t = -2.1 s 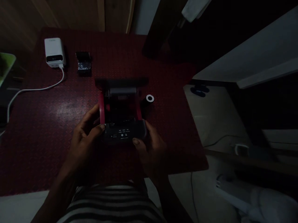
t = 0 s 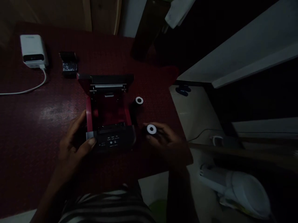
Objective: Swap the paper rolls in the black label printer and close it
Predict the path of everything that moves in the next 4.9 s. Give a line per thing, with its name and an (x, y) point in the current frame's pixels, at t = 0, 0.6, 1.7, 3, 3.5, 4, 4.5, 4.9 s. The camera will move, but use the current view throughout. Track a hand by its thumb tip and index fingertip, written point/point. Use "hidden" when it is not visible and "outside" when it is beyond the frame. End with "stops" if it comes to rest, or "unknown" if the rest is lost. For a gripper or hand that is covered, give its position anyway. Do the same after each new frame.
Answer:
black paper roll with white end: (149, 131) (137, 131) stops
black paper roll with white end: (137, 103) (137, 103) (109, 114) (108, 113) hidden hidden hidden hidden
right hand: (147, 134)/(147, 124) (152, 126)/(149, 120) (113, 114)/(104, 116) (114, 123)/(108, 128) (117, 130)/(108, 134) (116, 133)/(106, 134) (127, 135)/(117, 126) (139, 131)/(134, 123)

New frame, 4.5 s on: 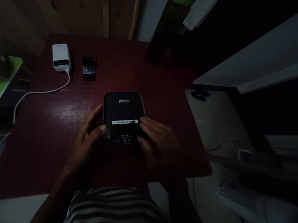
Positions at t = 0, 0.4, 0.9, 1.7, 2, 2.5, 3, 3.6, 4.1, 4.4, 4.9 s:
black and red label printer: (124, 119) (126, 120) (126, 117) (124, 115) (124, 115) (125, 115) (125, 115) (124, 113) stops
black paper roll with white end: (151, 133) (151, 133) (151, 133) (151, 133) (151, 133) (151, 133) (151, 133) (173, 128) (124, 113) (126, 115) (122, 116)
black paper roll with white end: hidden hidden (124, 117) (124, 113) (124, 117) (154, 105) (151, 106) stops
left hand: (109, 123)/(105, 105) (109, 127)/(105, 107) (110, 127)/(106, 106) (109, 129)/(105, 108) (109, 129)/(104, 109) (109, 128)/(104, 109) (111, 128)/(105, 111) (109, 128)/(105, 109) stops
right hand: (142, 135)/(133, 125) (153, 132)/(149, 123) (152, 128)/(149, 117) (121, 111)/(115, 109) (125, 119)/(118, 114) (150, 106)/(154, 102) (158, 125)/(159, 115) (166, 132)/(159, 119) (128, 114)/(119, 114) (123, 115)/(117, 115) (123, 122)/(119, 131)

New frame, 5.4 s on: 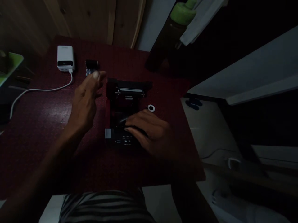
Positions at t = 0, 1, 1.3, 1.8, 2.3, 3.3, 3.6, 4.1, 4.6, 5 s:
black paper roll with white end: (124, 119) hidden hidden hidden (126, 116) (140, 118) (180, 130) (154, 133) (149, 131) (149, 131)
left hand: (96, 71)/(106, 76) (116, 119)/(111, 100) (112, 121)/(108, 106) (112, 128)/(107, 109) (112, 126)/(108, 108) (111, 129)/(107, 111) stops
right hand: (127, 123)/(123, 129) (127, 132)/(128, 132) (138, 133)/(138, 126) (140, 146)/(147, 127) (138, 144)/(147, 125) (142, 119)/(135, 113) (172, 134)/(176, 123) (153, 137)/(153, 129) (147, 135)/(146, 127) (159, 133)/(157, 124)

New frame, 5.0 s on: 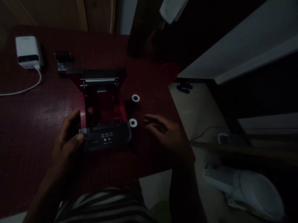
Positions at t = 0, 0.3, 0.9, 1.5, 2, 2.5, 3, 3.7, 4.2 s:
black and red label printer: (103, 111) (103, 112) (99, 110) (98, 108) (99, 109) (99, 110) (103, 117) stops
black paper roll with white end: (134, 101) (134, 101) (102, 116) (105, 110) (97, 111) (93, 114) hidden hidden hidden
left hand: (87, 129)/(82, 110) (87, 129)/(82, 109) (85, 130)/(83, 109) (85, 130)/(84, 111) (85, 130)/(83, 110) (57, 79)/(68, 70) (91, 118)/(80, 102) (85, 129)/(83, 110) (87, 129)/(84, 112)
right hand: (144, 124)/(141, 115) (134, 107)/(133, 96) (117, 116)/(96, 110) (106, 114)/(96, 115) (110, 117)/(90, 122) (109, 125)/(98, 132) (113, 134)/(100, 134) (130, 135)/(123, 125) (135, 136)/(128, 128)

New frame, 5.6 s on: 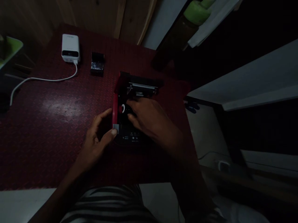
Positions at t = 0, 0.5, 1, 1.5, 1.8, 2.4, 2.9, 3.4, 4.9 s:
black and red label printer: (134, 110) (134, 111) (133, 112) (132, 112) (132, 112) (134, 111) (134, 111) (134, 109) (133, 118)
black paper roll with white end: (154, 130) (154, 130) (154, 130) (154, 130) (154, 130) (149, 114) (132, 112) (132, 112) hidden
black paper roll with white end: (129, 110) (132, 111) (169, 102) (154, 102) stops
right hand: (131, 112)/(124, 110) (136, 115)/(127, 109) (163, 102)/(168, 99) (147, 106)/(152, 100) (155, 131)/(154, 122) (153, 121)/(143, 113) (132, 112)/(126, 114) (132, 120)/(120, 124) (136, 129)/(133, 129)

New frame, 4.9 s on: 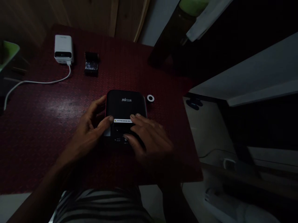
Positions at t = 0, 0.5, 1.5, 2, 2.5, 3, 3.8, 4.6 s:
black and red label printer: (126, 119) (127, 119) (127, 113) (126, 111) (126, 110) (127, 112) stops
black paper roll with white end: hidden hidden (125, 115) (125, 112) (187, 118) (151, 131) stops
black paper roll with white end: (149, 100) (149, 100) (149, 100) (149, 100) (149, 100) (149, 100) (149, 100) (174, 120)
left hand: (119, 115)/(111, 95) (110, 125)/(107, 105) (109, 124)/(107, 105) (113, 129)/(106, 105) (114, 129)/(106, 104) (115, 129)/(107, 103) (111, 130)/(103, 108) (111, 131)/(105, 107)
right hand: (127, 131)/(125, 130) (142, 142)/(151, 126) (147, 133)/(153, 117) (123, 113)/(116, 113) (171, 122)/(179, 109) (147, 135)/(147, 126) (140, 133)/(146, 111) (160, 122)/(156, 106)

